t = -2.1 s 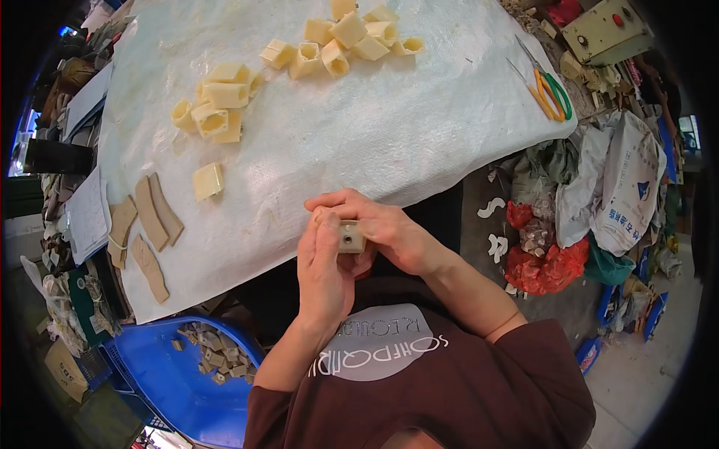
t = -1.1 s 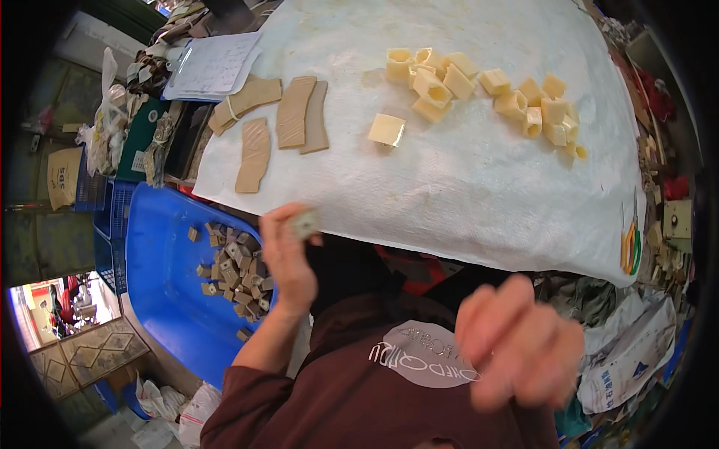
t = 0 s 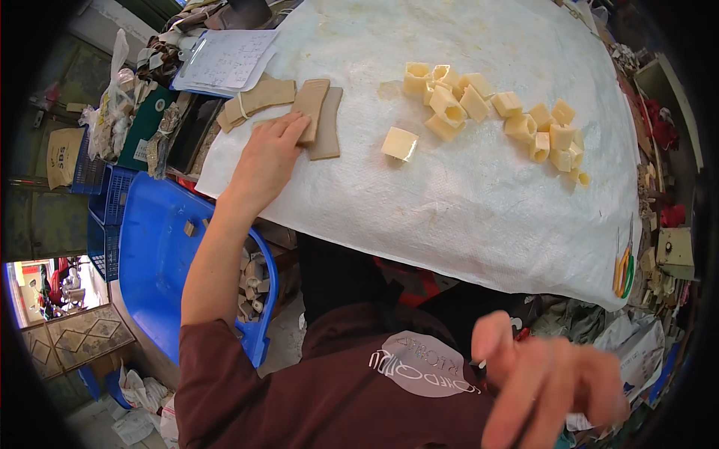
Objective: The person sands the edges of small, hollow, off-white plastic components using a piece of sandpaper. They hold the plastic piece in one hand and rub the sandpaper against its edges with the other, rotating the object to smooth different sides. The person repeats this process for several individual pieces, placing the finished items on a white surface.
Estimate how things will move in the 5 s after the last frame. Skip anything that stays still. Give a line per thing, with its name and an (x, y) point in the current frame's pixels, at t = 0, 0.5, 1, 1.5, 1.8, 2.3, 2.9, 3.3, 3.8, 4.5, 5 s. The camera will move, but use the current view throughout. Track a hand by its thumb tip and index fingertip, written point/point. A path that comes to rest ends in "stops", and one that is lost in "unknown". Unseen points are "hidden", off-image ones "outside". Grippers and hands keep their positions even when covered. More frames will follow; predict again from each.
plain tan curved strip: (310, 108) (430, 183) (479, 222) (483, 233) (484, 220) (488, 226) (487, 230) (484, 233) (484, 243) (485, 245) (480, 211)
tan curved strip with printed characters: hidden hidden hidden hidden hidden hidden hidden hidden (486, 249) (485, 251) (482, 211)
left hand: (292, 147)/(304, 117) (374, 192)/(403, 170) (472, 231)/(476, 198) (470, 232)/(488, 196) (470, 240)/(485, 194) (469, 248)/(489, 193) (468, 245)/(491, 199) (466, 245)/(494, 207) (467, 233)/(470, 234) (476, 227)/(474, 231) (462, 201)/(461, 170)
right hand: (611, 428)/(609, 426) (465, 250)/(502, 206) (492, 255)/(501, 239) (484, 241)/(492, 228) (483, 236)/(489, 227) (486, 241)/(492, 239) (493, 238)/(492, 235) (487, 248)/(495, 237) (493, 234)/(504, 225) (496, 234)/(501, 229) (582, 323)/(578, 321)

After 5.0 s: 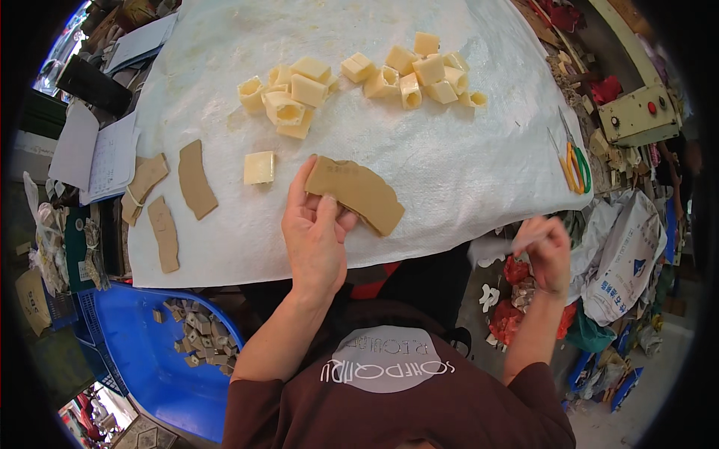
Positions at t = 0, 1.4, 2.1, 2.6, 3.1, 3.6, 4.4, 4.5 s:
hollow off-white plastic heel block: (259, 167) (259, 167) (259, 167) (259, 167) (259, 167) (259, 167) (354, 253) (357, 255)
plain tan curved strip: (356, 192) (357, 205) (359, 201) (358, 202) (373, 198) (528, 188) (397, 262) (400, 263)
tan curved strip with printed characters: (356, 192) (354, 211) (350, 204) (349, 205) (348, 204) (383, 201) stops
left hand: (332, 193)/(321, 163) (344, 230)/(347, 187) (348, 227)/(355, 216) (349, 226)/(352, 215) (350, 227)/(359, 211) (272, 190)/(272, 156) (361, 280)/(352, 222) (364, 282)/(356, 229)
right hand: (538, 239)/(533, 239) (377, 218)/(384, 207) (377, 217)/(383, 207) (374, 219)/(381, 207) (388, 201)/(388, 190) (535, 181)/(539, 171) (400, 271)/(404, 256) (400, 271)/(405, 258)

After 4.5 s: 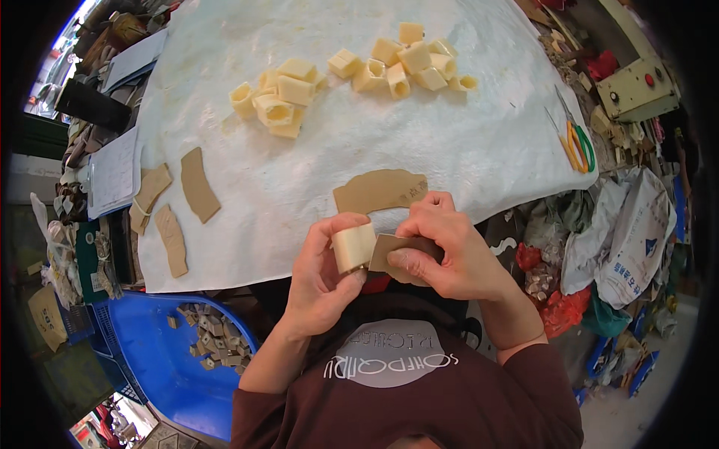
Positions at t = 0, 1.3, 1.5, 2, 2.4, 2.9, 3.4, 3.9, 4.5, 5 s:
hollow off-white plastic heel block: (354, 246) (375, 264) (376, 262) (382, 262) (378, 254) (366, 247) (370, 251) (381, 273) (384, 251) (392, 255)
plain tan curved strip: (399, 253) (408, 255) (410, 250) (413, 253) (411, 249) (389, 250) (416, 250) (432, 240) (432, 240) (423, 236)
left hand: (364, 273)/(353, 221) (383, 284)/(388, 240) (388, 279)/(381, 234) (387, 278)/(393, 240) (388, 269)/(385, 231) (387, 268)/(373, 232) (384, 274)/(367, 230) (387, 299)/(375, 273) (399, 275)/(386, 245) (406, 281)/(385, 238)
right hand: (399, 261)/(404, 247) (399, 268)/(407, 255) (401, 257)/(408, 239) (406, 259)/(408, 244) (402, 270)/(395, 231) (398, 294)/(412, 254) (401, 286)/(393, 243) (416, 255)/(406, 248) (414, 256)/(407, 242) (410, 248)/(414, 234)

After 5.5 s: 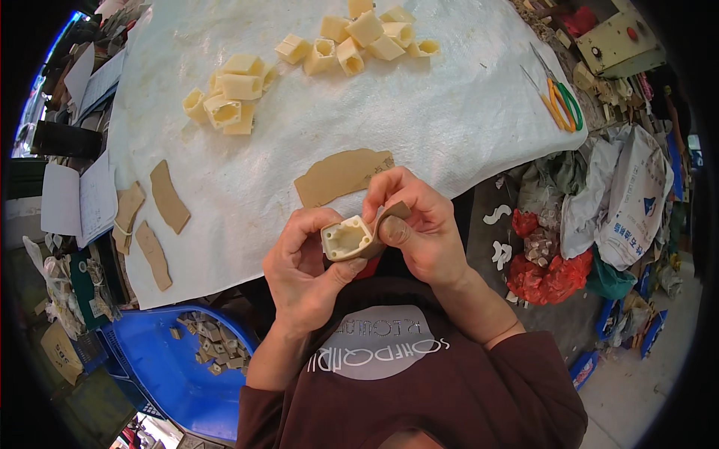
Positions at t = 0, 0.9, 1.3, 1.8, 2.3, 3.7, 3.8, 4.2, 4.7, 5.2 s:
hollow off-white plastic heel block: (347, 239) (349, 214) (343, 219) (328, 214) (332, 221) (345, 226) (347, 226) (320, 222) (342, 225) (346, 227)
plain tan curved strip: (383, 226) (372, 219) (373, 211) (353, 247) (350, 262) (375, 245) (375, 246) (355, 237) (374, 225) (372, 227)
left hand: (364, 259)/(339, 223) (354, 241)/(349, 187) (360, 237)/(342, 201) (332, 225)/(316, 201) (338, 240)/(326, 204) (363, 240)/(341, 212) (367, 243)/(342, 210) (332, 245)/(316, 203) (355, 251)/(336, 209) (347, 251)/(342, 205)
right hand: (385, 228)/(383, 219) (380, 204)/(383, 202) (366, 211)/(382, 207) (349, 276)/(368, 263) (361, 238)/(369, 221) (380, 252)/(388, 237) (380, 241)/(386, 235) (392, 229)/(399, 206) (373, 226)/(378, 219) (374, 221)/(382, 216)

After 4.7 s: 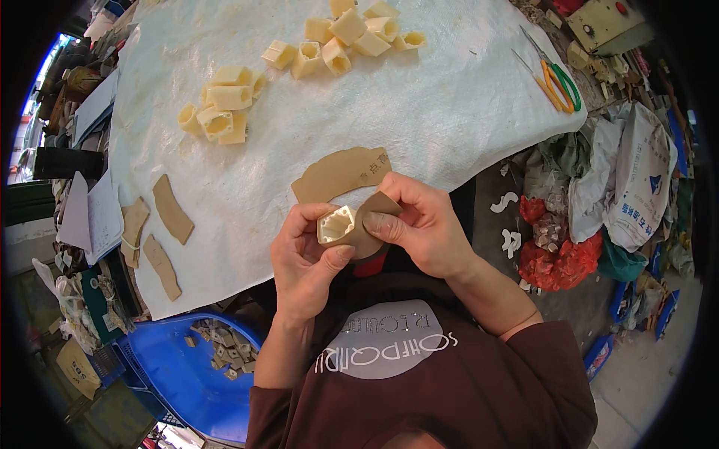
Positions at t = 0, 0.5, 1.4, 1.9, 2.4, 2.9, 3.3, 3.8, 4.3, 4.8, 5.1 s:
hollow off-white plastic heel block: (338, 226) (342, 227) (351, 237) (353, 215) (358, 231) (359, 223) (363, 231) (367, 241) (365, 224) (365, 218) (364, 215)
plain tan curved strip: (370, 223) (368, 225) (376, 229) (378, 220) (366, 229) (361, 226) (363, 231) (367, 241) (365, 224) (365, 218) (364, 215)
left hand: (352, 251)/(332, 210) (342, 251)/(339, 205) (365, 260)/(352, 214) (375, 237)/(339, 192) (374, 242)/(361, 199) (373, 238)/(348, 211) (383, 251)/(346, 216) (399, 255)/(351, 230) (382, 229)/(351, 217) (381, 224)/(361, 216) (383, 222)/(356, 213)
right hand: (368, 225)/(373, 217) (369, 219)/(378, 214) (372, 218)/(384, 216) (382, 217)/(387, 206) (370, 250)/(388, 232) (384, 234)/(393, 228) (381, 224)/(388, 229) (388, 225)/(361, 193) (388, 216)/(360, 189) (382, 218)/(360, 189) (372, 232)/(358, 185)

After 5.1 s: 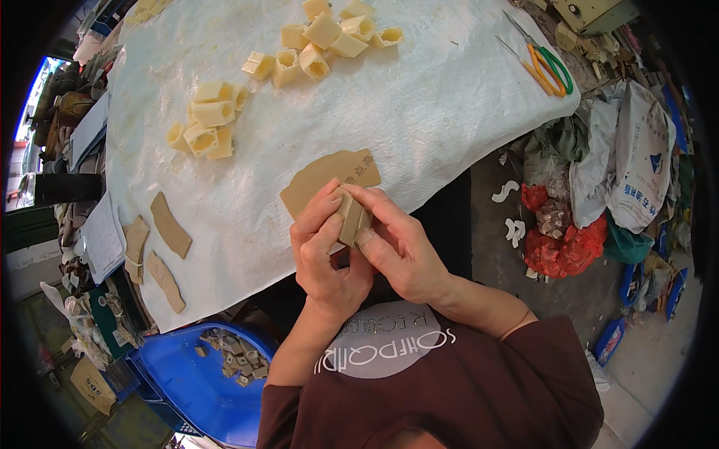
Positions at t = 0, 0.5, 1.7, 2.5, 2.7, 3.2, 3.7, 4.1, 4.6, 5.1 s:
hollow off-white plastic heel block: (352, 219) (344, 218) (362, 232) (353, 223) (341, 217) (352, 228) (348, 229) (343, 241) (342, 249) (353, 244)
plain tan curved strip: (352, 219) (344, 218) (362, 232) (353, 223) (330, 217) (353, 240) (352, 240) (347, 239) (341, 238) (360, 255)
left hand: (373, 224)/(342, 218) (367, 225)/(328, 216) (378, 241)/(347, 223) (354, 252)/(336, 206) (331, 239)/(330, 194) (353, 264)/(348, 184) (347, 249)/(357, 197) (347, 246)/(363, 204) (306, 223)/(345, 188) (331, 229)/(356, 192)
right hand: (361, 235)/(344, 189) (350, 250)/(339, 188) (371, 225)/(355, 195) (375, 219)/(353, 195) (418, 196)/(357, 163) (358, 251)/(342, 206) (365, 226)/(336, 206) (355, 246)/(341, 220) (357, 274)/(345, 230) (357, 251)/(346, 219)

